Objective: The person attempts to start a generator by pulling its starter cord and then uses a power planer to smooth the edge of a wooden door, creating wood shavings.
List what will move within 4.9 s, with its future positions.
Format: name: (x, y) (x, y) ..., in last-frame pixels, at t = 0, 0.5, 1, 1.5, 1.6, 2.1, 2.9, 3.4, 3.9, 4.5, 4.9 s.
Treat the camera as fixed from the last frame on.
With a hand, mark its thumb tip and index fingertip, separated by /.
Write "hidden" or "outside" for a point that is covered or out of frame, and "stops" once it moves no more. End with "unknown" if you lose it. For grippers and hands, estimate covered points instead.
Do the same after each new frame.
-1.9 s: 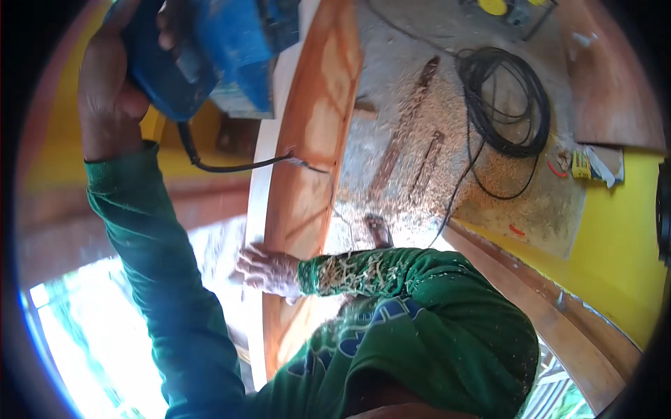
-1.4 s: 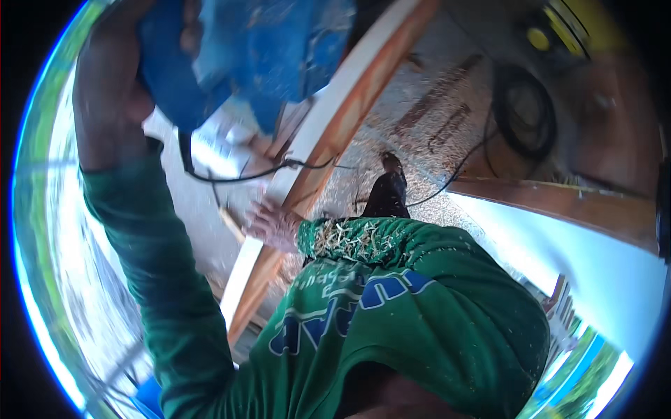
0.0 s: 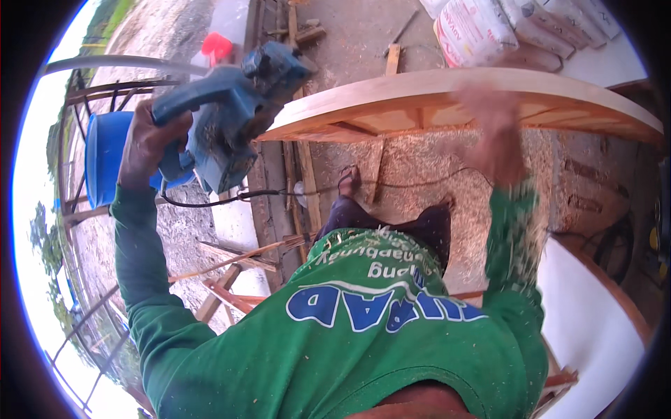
blue electric power planer: (225, 117) (219, 151) (245, 128) (296, 103) (290, 101) (366, 72) (505, 60) (252, 126) (230, 171) (290, 119) (352, 91)
left hand: (189, 112)/(192, 109) (194, 163)/(193, 157) (217, 142)/(220, 135) (262, 107)/(265, 100) (263, 101)/(266, 93) (333, 61)/(332, 60) (495, 40)/(482, 37) (213, 138)/(210, 109) (199, 189)/(194, 169) (250, 131)/(249, 106) (308, 98)/(314, 77)
right hand: (446, 145)/(458, 98) (493, 81)/(510, 64) (532, 95)/(567, 112) (553, 102)/(571, 105) (550, 97)/(571, 106) (517, 129)/(512, 125) (534, 184)/(539, 181) (562, 95)/(570, 79) (579, 112)/(586, 96) (566, 105)/(578, 91) (576, 99)/(598, 102)

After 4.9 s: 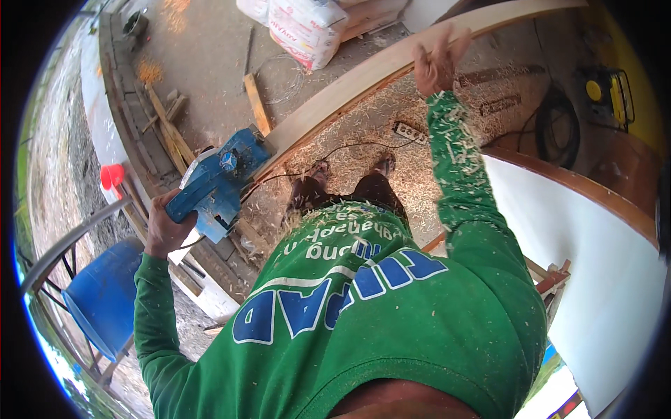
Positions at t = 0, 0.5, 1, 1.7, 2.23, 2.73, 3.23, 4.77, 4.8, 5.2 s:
blue electric power planer: (218, 183) (285, 117) (411, 40) (173, 254) (188, 271) (218, 215) (290, 130) (201, 301) (205, 302) (203, 283)
left hand: (193, 215)/(187, 193) (250, 139)/(249, 130) (413, 17)/(405, 14) (158, 281)/(143, 264) (175, 300)/(162, 286) (189, 242)/(178, 223) (251, 146)/(247, 142) (190, 325)/(175, 312) (193, 326)/(178, 313) (192, 317)/(181, 306)
right hand: (422, 44)/(450, 28) (449, 48)/(436, 41) (431, 48)/(423, 39) (453, 39)/(449, 39) (474, 46)/(464, 44) (464, 51)/(454, 47) (463, 56)/(434, 48) (505, 59)/(498, 54) (506, 58)/(499, 52) (520, 58)/(521, 58)

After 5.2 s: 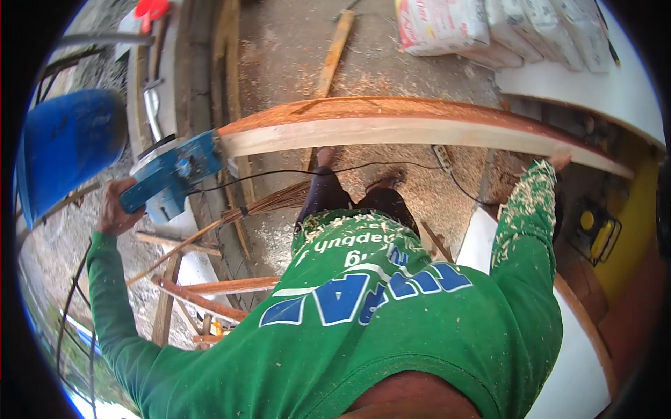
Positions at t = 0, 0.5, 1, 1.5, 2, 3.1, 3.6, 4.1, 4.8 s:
blue electric power planer: (173, 176) (212, 138) (343, 85) (455, 79) (510, 89) (343, 82) (475, 76) (543, 91) (445, 72)
left hand: (133, 217)/(129, 192) (163, 166)/(164, 135) (291, 86)/(303, 45) (446, 68)/(439, 53) (510, 78)/(502, 70) (304, 92)/(313, 54) (469, 66)/(465, 44) (549, 77)/(542, 72) (440, 69)/(421, 42)
right hand: (548, 138)/(547, 139) (550, 131)/(535, 115) (532, 119)/(516, 105) (512, 104)/(496, 93) (499, 93)/(486, 86) (535, 112)/(524, 99) (531, 101)/(519, 91) (524, 92)/(517, 87) (540, 110)/(525, 97)

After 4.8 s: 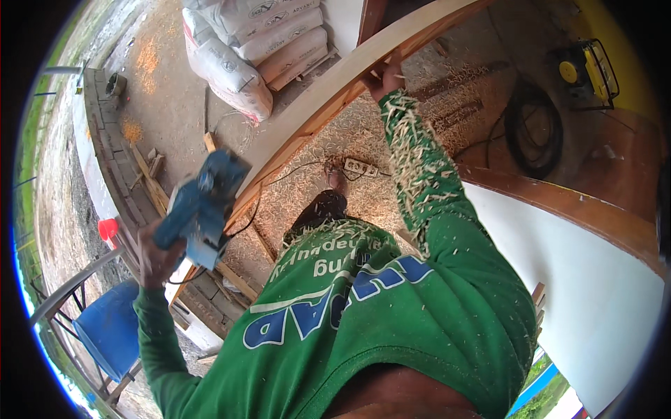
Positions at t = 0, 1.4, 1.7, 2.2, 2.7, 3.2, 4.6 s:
blue electric power planer: (204, 207) (365, 33) (365, 4) (224, 172) (280, 86) (374, 10) (299, 63)
left hand: (181, 240)/(169, 227) (347, 26)/(347, 19) outside (200, 205)/(191, 193) (246, 101)/(242, 99) outside (273, 74)/(263, 76)
right hand: (395, 48)/(374, 50) (360, 64)/(353, 66) (381, 41)/(361, 49) (410, 21)/(383, 33) (407, 16)/(390, 23) (391, 25)/(382, 28) (425, 8)/(415, 8)

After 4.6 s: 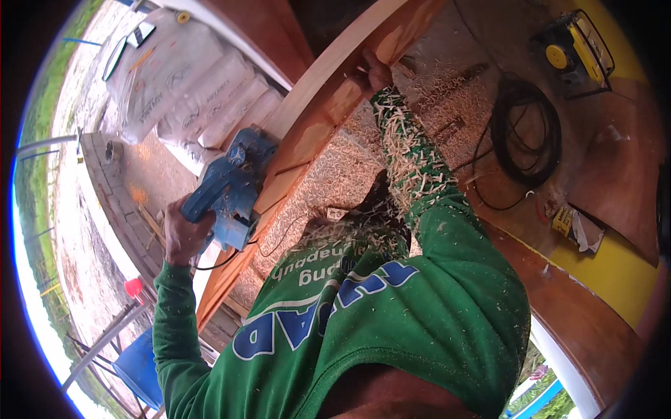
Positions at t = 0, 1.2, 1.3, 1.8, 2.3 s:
blue electric power planer: (231, 186) (371, 12) (374, 12) (214, 223) (243, 160)
left hand: (210, 210)/(205, 209) outside outside (197, 252)/(193, 248) (220, 181)/(214, 181)
right hand: (368, 47)/(360, 47) (349, 67)/(352, 65) (354, 65)/(357, 64) (385, 38)/(371, 43) (387, 27)/(378, 29)

